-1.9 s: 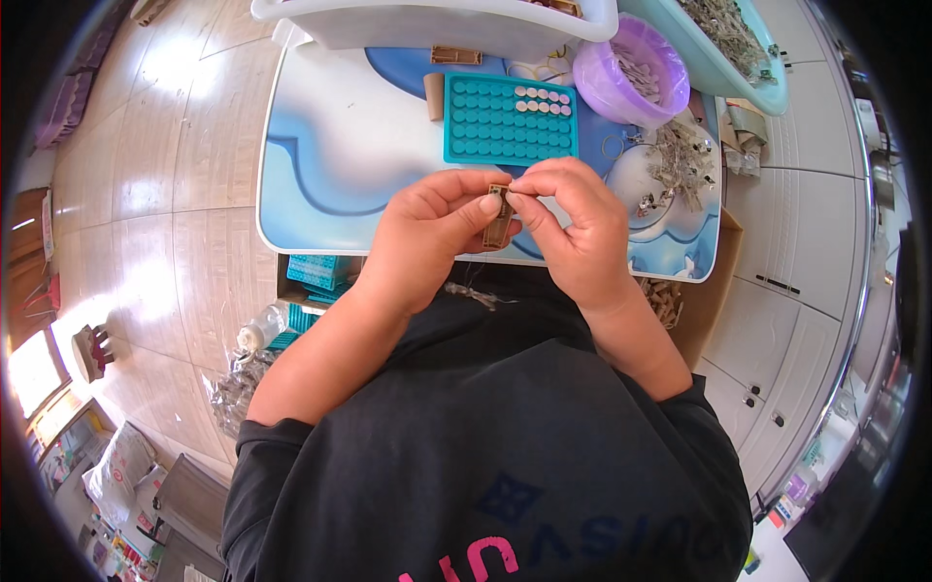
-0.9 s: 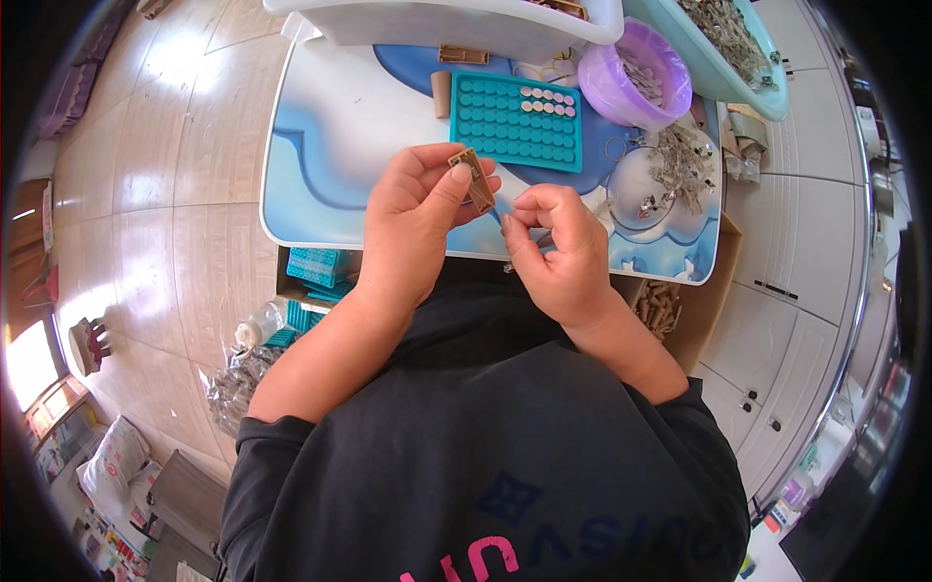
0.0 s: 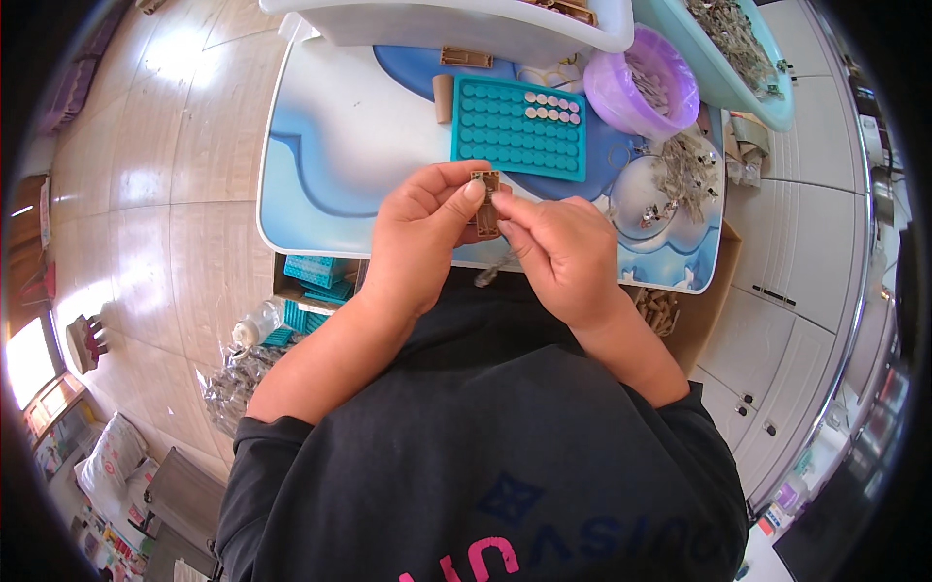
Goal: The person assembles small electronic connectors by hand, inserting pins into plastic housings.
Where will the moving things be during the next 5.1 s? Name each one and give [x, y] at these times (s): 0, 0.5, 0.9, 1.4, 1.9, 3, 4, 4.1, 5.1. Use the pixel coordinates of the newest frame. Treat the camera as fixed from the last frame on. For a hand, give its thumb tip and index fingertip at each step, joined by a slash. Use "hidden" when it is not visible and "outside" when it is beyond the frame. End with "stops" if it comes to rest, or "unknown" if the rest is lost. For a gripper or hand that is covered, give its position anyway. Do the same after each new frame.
bundled LED wire string: [491, 274] [501, 254] [496, 259] [502, 251] [501, 247] [503, 249] [488, 249] stops
silver button battery: [530, 112] [530, 112] [530, 112] [513, 133] hidden hidden hidden hidden hidden
right hand: [507, 226]/[503, 201] [509, 196]/[515, 183] [511, 178]/[518, 171] [525, 141]/[534, 135] [522, 154]/[528, 144] [560, 122]/[561, 110] [504, 181]/[502, 168] [506, 180]/[504, 167] outside

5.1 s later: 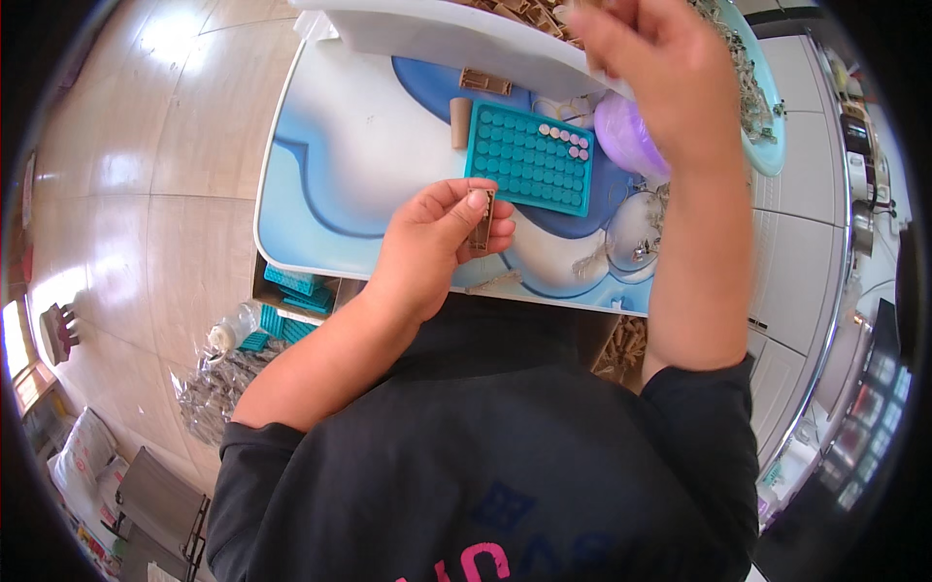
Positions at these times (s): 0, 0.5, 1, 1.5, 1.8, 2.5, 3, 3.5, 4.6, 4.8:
brown plastic housing half: [481, 220] [506, 250] [512, 262] [501, 250] [501, 249] [505, 249] [513, 238] [517, 245] [532, 233] [537, 237]
bundled LED wire string: [492, 279] [500, 313] [498, 318] [493, 311] [495, 310] [495, 309] hidden hidden [488, 301] [487, 309]
brown plastic housing cover: hidden [542, 229] [553, 241] [516, 250] [516, 249] [517, 250] [523, 237] [526, 247] [534, 228] [538, 231]
left hand: [480, 191]/[494, 187] [504, 219]/[522, 221] [516, 233]/[530, 232] [494, 211]/[528, 214] [495, 210]/[528, 211] [499, 217]/[526, 209] [532, 246]/[528, 205] [524, 254]/[522, 204] [507, 212]/[522, 233] [512, 225]/[522, 241]
right hand: [567, 39]/[569, 13] [520, 273]/[526, 205] [540, 286]/[547, 216] [507, 286]/[535, 224] [508, 283]/[537, 223] [509, 284]/[540, 223] [506, 279]/[544, 224] [522, 281]/[540, 218] [556, 215]/[544, 214] [558, 233]/[551, 207]

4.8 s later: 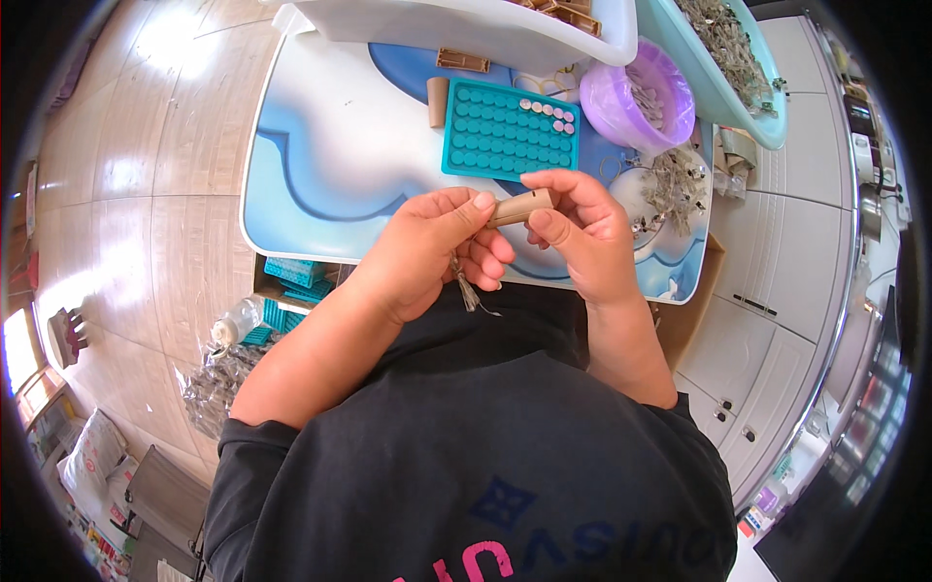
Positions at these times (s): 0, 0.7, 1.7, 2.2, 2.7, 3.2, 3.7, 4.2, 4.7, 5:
brown plastic housing half: [517, 214] [523, 218] [496, 225] [508, 227] [507, 234] [509, 236] [507, 236] [510, 241] stops
bundled LED wire string: [467, 291] hidden [485, 280] [498, 287] [486, 298] [480, 300] stops
brown plastic housing cover: [518, 208] [525, 212] [502, 225] [514, 227] [513, 234] [515, 237] [513, 237] [516, 242] stops
left hand: [489, 203]/[503, 220] [507, 227]/[500, 203] [497, 195]/[524, 193] [501, 196]/[530, 194] [504, 205]/[526, 197] [503, 203]/[527, 201] [507, 206]/[528, 207] [510, 211]/[530, 210] stops
right hand: [538, 208]/[531, 183] [553, 210]/[532, 195] [635, 80]/[636, 73] [590, 198]/[588, 179] [552, 231]/[559, 221] [556, 238]/[564, 225] [552, 246]/[560, 234] [553, 245]/[565, 236] [548, 243]/[560, 233] [545, 239]/[556, 233]

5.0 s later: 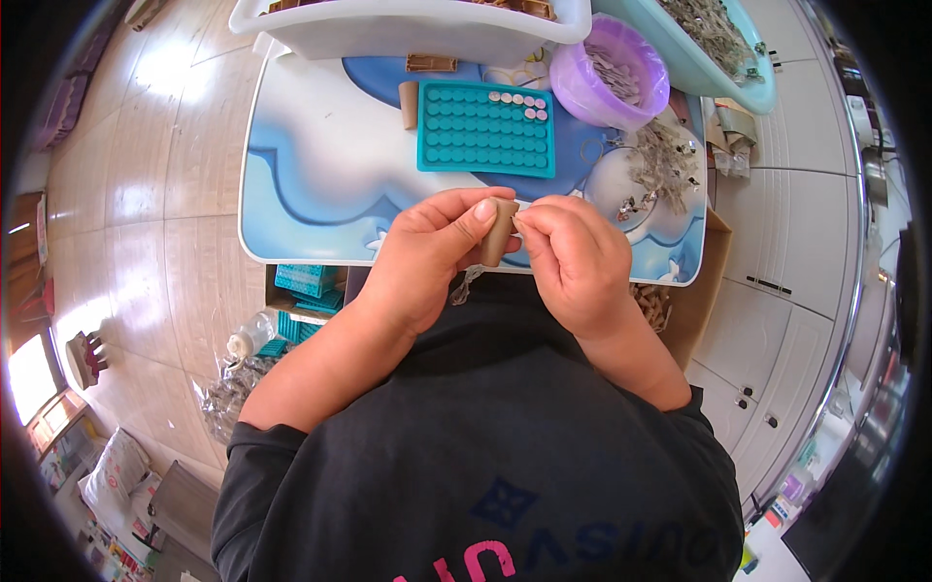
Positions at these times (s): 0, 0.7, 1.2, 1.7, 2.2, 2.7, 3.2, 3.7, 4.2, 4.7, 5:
brown plastic housing half: [494, 233] [676, 286] hidden hidden hidden hidden hidden hidden hidden hidden hidden
bundled LED wire string: [463, 288] [607, 290] hidden hidden hidden hidden hidden hidden hidden hidden hidden
brown plastic housing cover: [499, 233] [680, 282] hidden hidden hidden hidden hidden hidden hidden hidden hidden
brown plastic housing half: [408, 105] [408, 105] [385, 118] [364, 131] [374, 155] [451, 216] [478, 246] [487, 243] stops
bundled LED wire string: [568, 222] [568, 222] [568, 222] [568, 222] [567, 226] [660, 181] [541, 281] [485, 311] [483, 322] [449, 313] [449, 312]
left hand: [489, 201]/[510, 196] [408, 111]/[417, 85] [385, 114]/[390, 94] [365, 131]/[364, 113] [358, 147]/[382, 117] [431, 191]/[472, 168] [471, 225]/[506, 212] [476, 226]/[508, 210] [484, 226]/[510, 197] [483, 218]/[504, 200] [481, 217]/[501, 197]
right hand: [525, 225]/[533, 217] [703, 288]/[687, 260] [713, 288]/[714, 287] [646, 120]/[649, 108] [579, 208]/[581, 193] [658, 192]/[659, 177] [549, 282]/[546, 258] [543, 228]/[548, 218] [515, 227]/[526, 220] [510, 235]/[522, 228] [503, 245]/[518, 239]

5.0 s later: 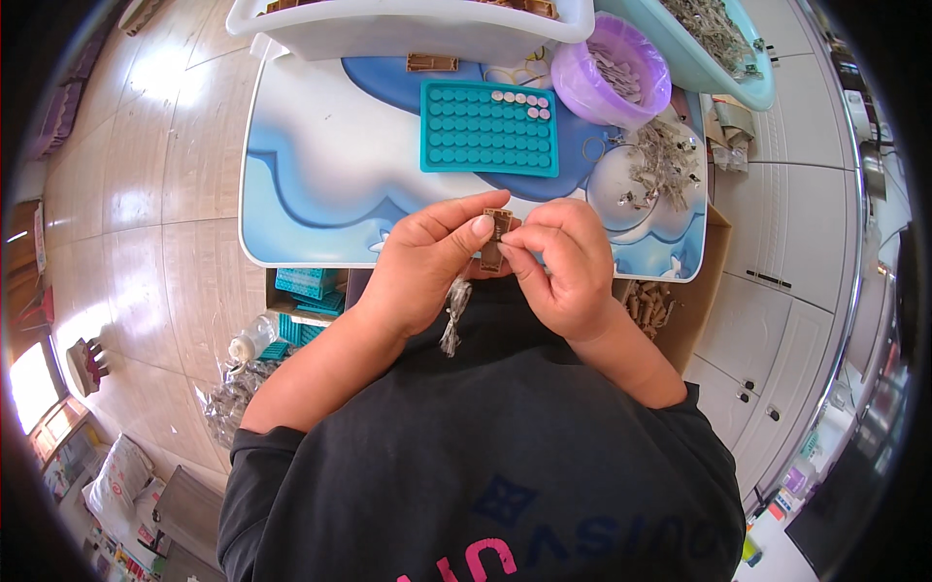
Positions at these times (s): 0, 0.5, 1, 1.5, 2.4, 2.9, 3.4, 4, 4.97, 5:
brown plastic housing half: [494, 240] [496, 241] [456, 199] [489, 228] [460, 207] [457, 202] [463, 205] [461, 206] stops
bundled LED wire string: [454, 313] [482, 311] [479, 272] [469, 295] [469, 296] [485, 297] [500, 294] hidden [463, 267] [463, 268]
left hand: [485, 217]/[503, 197] [491, 218]/[504, 202] [449, 182]/[445, 165] [480, 229]/[471, 187] [443, 189]/[448, 166] [451, 188]/[448, 165] [450, 189]/[452, 166] [454, 195]/[456, 177] [452, 192]/[466, 174] [452, 194]/[465, 175]
right hand: [507, 245]/[523, 239] [509, 227]/[529, 212] [504, 259]/[499, 237] [490, 250]/[488, 270] [486, 304]/[493, 275] [485, 252]/[508, 238] [494, 246]/[507, 236] [479, 250]/[473, 234] [482, 197]/[489, 186] [480, 195]/[488, 186]

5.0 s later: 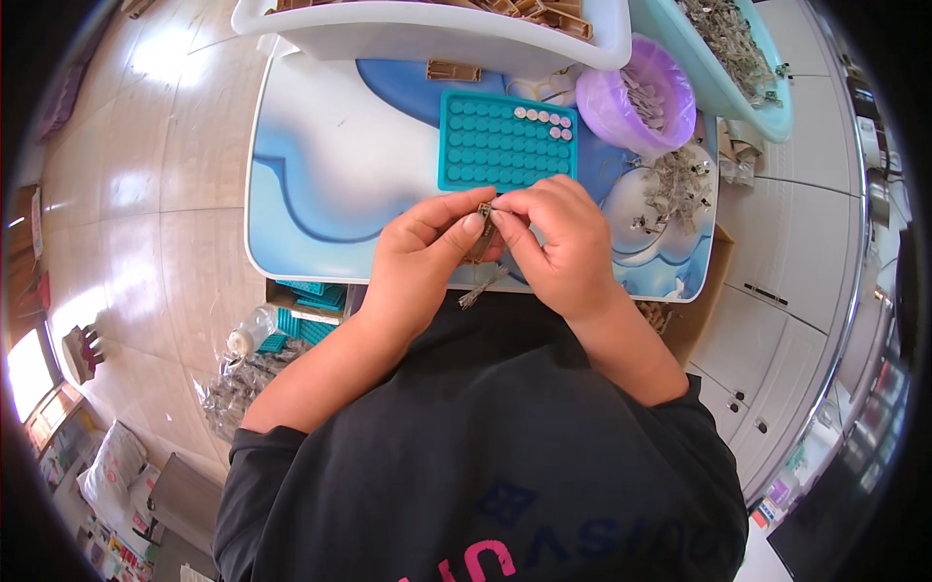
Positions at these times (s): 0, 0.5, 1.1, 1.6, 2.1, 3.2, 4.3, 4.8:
brown plastic housing half: [481, 231] [478, 217] [475, 211] [475, 211] [473, 213] [471, 218] [463, 219] [463, 221]
bundled LED wire string: [481, 288] [491, 279] [498, 271] [494, 271] [496, 272] [492, 277] [477, 281] [482, 283]
silver button battery: [532, 113] [532, 113] [532, 113] [508, 151] [474, 196] hidden hidden hidden
left hand: [473, 213]/[486, 192] [468, 195]/[480, 177] [462, 190]/[475, 175] [462, 190]/[477, 175] [463, 189]/[475, 175] [464, 192]/[477, 178] [455, 189]/[470, 183] [454, 192]/[472, 185]
right hand: [502, 217]/[511, 208] [531, 119]/[534, 113] [511, 179]/[517, 167] [522, 154]/[529, 145] [496, 195]/[498, 183] [485, 201]/[493, 193] [548, 204]/[554, 184] [574, 169]/[584, 152]

